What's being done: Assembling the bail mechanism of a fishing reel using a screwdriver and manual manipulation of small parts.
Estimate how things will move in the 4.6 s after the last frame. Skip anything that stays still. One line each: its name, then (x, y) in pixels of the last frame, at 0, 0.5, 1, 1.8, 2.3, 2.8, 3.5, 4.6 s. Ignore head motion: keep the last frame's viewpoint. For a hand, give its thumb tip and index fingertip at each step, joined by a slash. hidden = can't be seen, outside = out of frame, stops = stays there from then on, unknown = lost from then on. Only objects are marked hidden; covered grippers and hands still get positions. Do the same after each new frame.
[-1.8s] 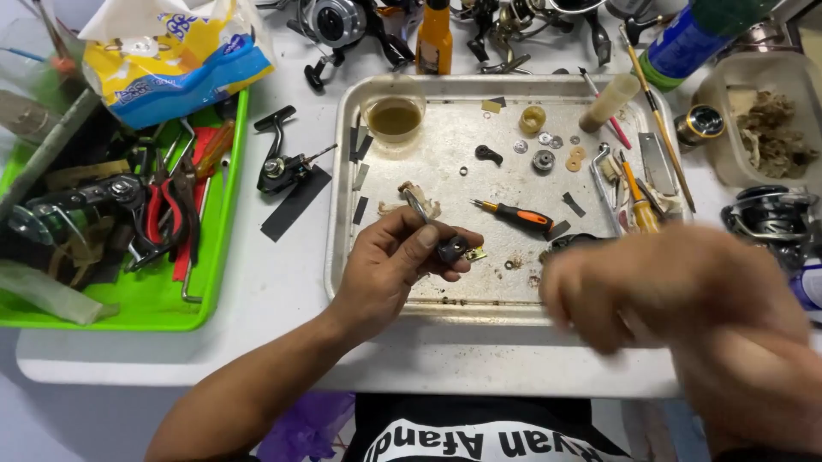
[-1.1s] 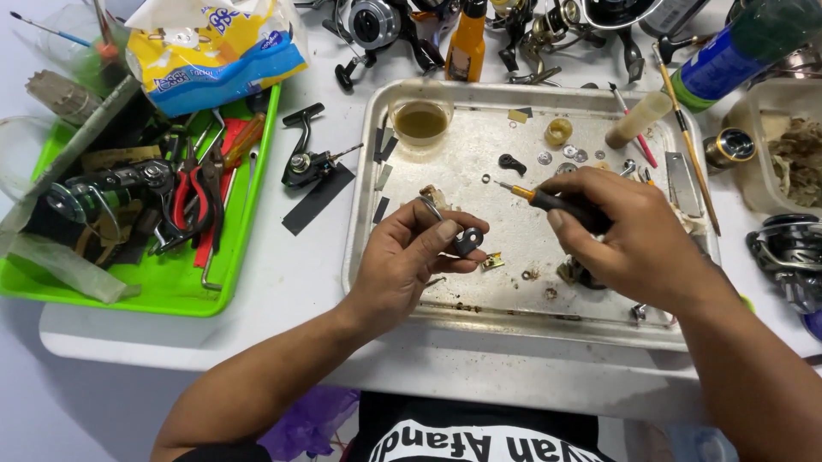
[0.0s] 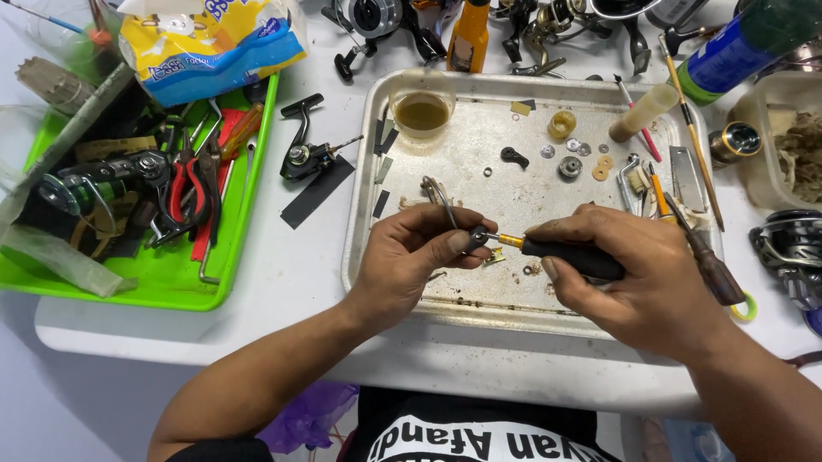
black and orange screwdriver: (552, 250) (555, 268) (566, 300) (562, 300) (565, 282) (537, 280) (556, 284) (537, 248)
bail wire with black arm: (452, 218) (460, 224) (478, 231) (468, 226) (452, 229) (442, 215) (436, 228) (418, 267)
left hand: (466, 240)/(475, 222) (469, 255)/(472, 248) (484, 264)/(486, 263) (483, 274)/(482, 267) (485, 277)/(470, 269) (466, 255)/(452, 251) (474, 274)/(455, 265) (469, 264)/(473, 254)
right hand: (545, 261)/(533, 236) (548, 276)/(529, 249) (554, 314)/(536, 291) (548, 304)/(532, 286) (548, 292)/(533, 272) (523, 287)/(519, 271) (538, 297)/(521, 274) (543, 254)/(518, 244)

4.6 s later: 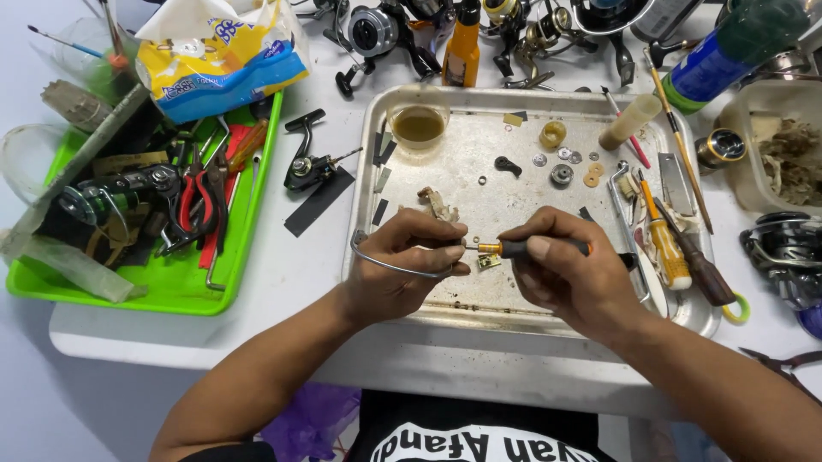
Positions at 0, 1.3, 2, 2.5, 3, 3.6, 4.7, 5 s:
black and orange screwdriver: (527, 250) (518, 271) (515, 275) (524, 273) (538, 284) stops
bail wire with black arm: (411, 269) (433, 214) (427, 217) (442, 226) (455, 232) (447, 229) stops
left hand: (460, 266)/(463, 256) (447, 245)/(441, 242) (443, 246)/(442, 241) (443, 243)/(438, 247) (455, 256)/(452, 258) (457, 260)/(441, 260) (469, 273)/(467, 258) (470, 272)/(475, 253)
right hand: (532, 256)/(508, 248) (513, 275)/(506, 252) (515, 276)/(506, 257) (514, 278)/(511, 260) (532, 292)/(517, 274) (529, 277)/(521, 276) (518, 287)/(512, 272) (521, 282)/(516, 272)

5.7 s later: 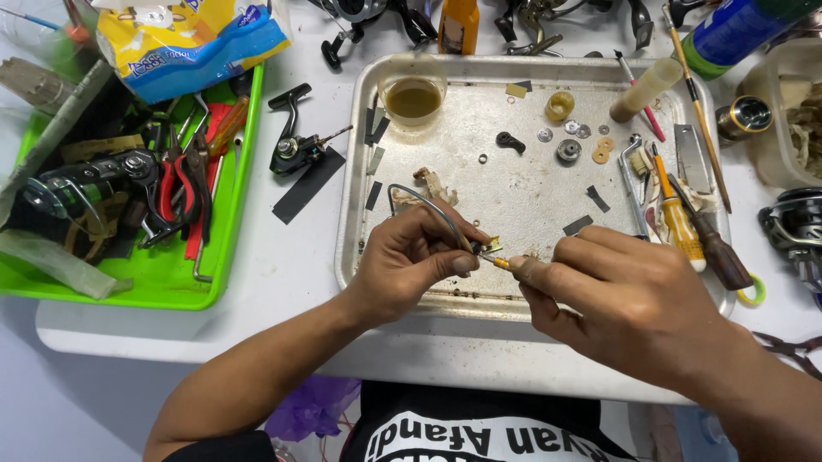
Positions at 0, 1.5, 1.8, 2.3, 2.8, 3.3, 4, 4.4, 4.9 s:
black and orange screwdriver: (539, 278) (541, 268) (542, 262) (536, 263) (523, 255) (527, 274) (521, 252) (513, 265) (530, 266)
bail wire with black arm: (444, 216) (424, 239) (411, 248) (395, 285) (407, 218) (411, 235) (418, 201) (426, 201) (426, 207)
left hand: (473, 261)/(466, 247) (468, 267)/(456, 253) (466, 268)/(453, 257) (463, 277)/(455, 264) (453, 242)/(431, 241) (455, 259)/(439, 252) (447, 237)/(429, 235) (447, 234)/(425, 240) (439, 225)/(433, 225)
right hand: (529, 273)/(514, 265) (523, 267)/(519, 253) (521, 268)/(517, 254) (517, 263)/(509, 252) (505, 255)/(495, 251) (512, 270)/(507, 260) (512, 249)/(493, 249) (511, 266)/(487, 257) (513, 274)/(509, 249)

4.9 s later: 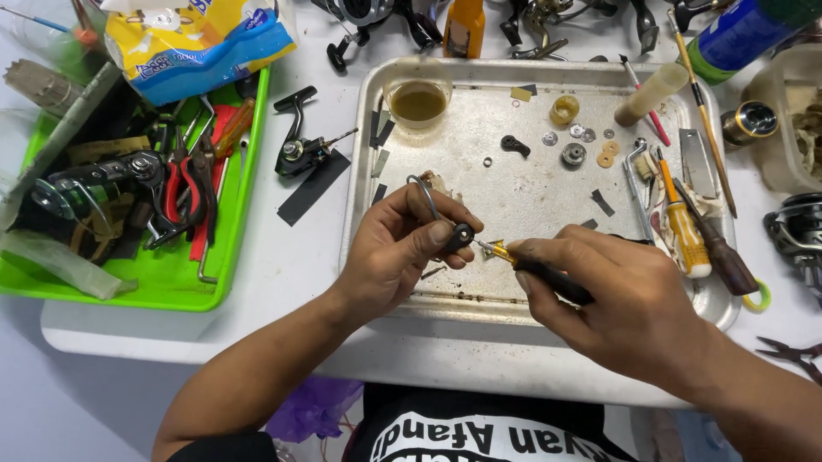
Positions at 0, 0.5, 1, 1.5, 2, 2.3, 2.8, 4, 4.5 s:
black and orange screwdriver: (537, 269) (538, 267) (534, 266) (535, 258) (523, 265) (521, 264) (532, 264) (529, 269) (536, 268)
bail wire with black arm: (433, 209) (434, 209) (435, 211) (445, 208) (450, 206) (451, 205) (452, 204) (440, 209) (438, 219)
left hand: (445, 227)/(439, 228) (455, 240)/(462, 227) (464, 245)/(470, 234) (464, 247)/(442, 249) (465, 243)/(442, 246) (465, 243)/(444, 248) (465, 239)/(447, 245) (470, 248)/(447, 249) (480, 258)/(465, 256)
right hand: (520, 277)/(516, 252) (519, 272)/(515, 252) (514, 266)/(510, 246) (520, 268)/(508, 250) (518, 270)/(499, 254) (509, 270)/(497, 256) (515, 264)/(495, 252) (505, 270)/(495, 244) (514, 265)/(499, 243)

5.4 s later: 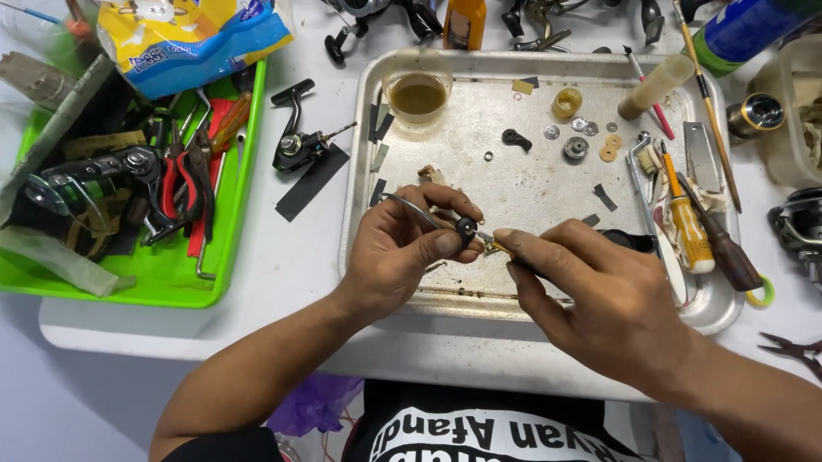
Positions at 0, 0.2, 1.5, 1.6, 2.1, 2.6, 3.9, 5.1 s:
black and orange screwdriver: (527, 264) (526, 263) (515, 282) (513, 281) (549, 277) (551, 277) (543, 261) (552, 280)
bail wire with black arm: (428, 217) (428, 217) (420, 271) (418, 269) (428, 307) (414, 348) (428, 231) (452, 232)
left hand: (453, 241)/(451, 225) (453, 241)/(454, 228) (479, 269)/(471, 258) (478, 266)/(468, 258) (482, 277)/(473, 270) (467, 296)/(452, 310) (459, 251)/(443, 250) (472, 274)/(469, 263)
right hand: (515, 262)/(503, 233) (520, 259)/(503, 232) (507, 272)/(493, 241) (504, 272)/(491, 238) (519, 271)/(505, 264) (529, 266)/(507, 295) (515, 264)/(501, 240) (522, 283)/(512, 272)

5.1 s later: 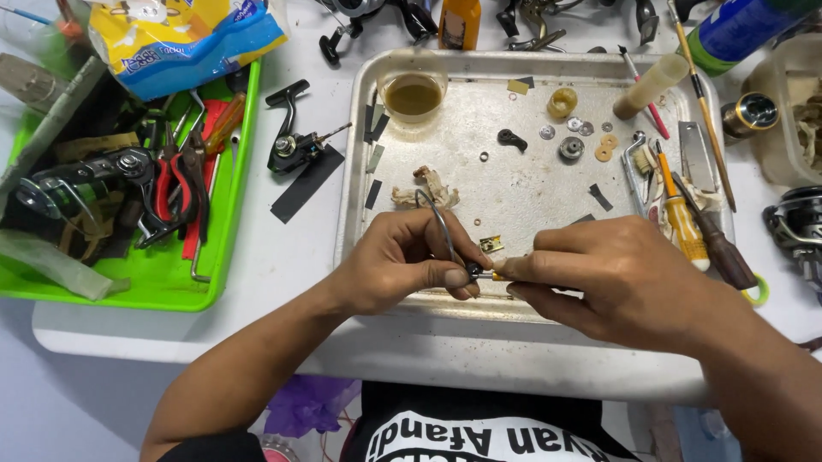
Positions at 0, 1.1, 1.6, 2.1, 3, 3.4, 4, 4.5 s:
black and orange screwdriver: (546, 282) (548, 281) (542, 290) (525, 260) (561, 252) (549, 255) (542, 256) (541, 254)
bail wire with black arm: (446, 235) (464, 239) (468, 237) (407, 247) (444, 217) (445, 215) (448, 215) (453, 216)
left hand: (466, 276)/(463, 265) (477, 287)/(460, 281) (481, 296)/(458, 289) (468, 269)/(455, 249) (443, 235)/(439, 226) (448, 235)/(441, 231) (460, 244)/(446, 236) (476, 253)/(471, 237)
right hand: (516, 286)/(506, 274) (515, 294)/(521, 291) (510, 295)/(523, 293) (503, 260)/(501, 260) (535, 258)/(526, 238) (519, 269)/(516, 248) (515, 258)/(515, 241) (531, 244)/(507, 243)

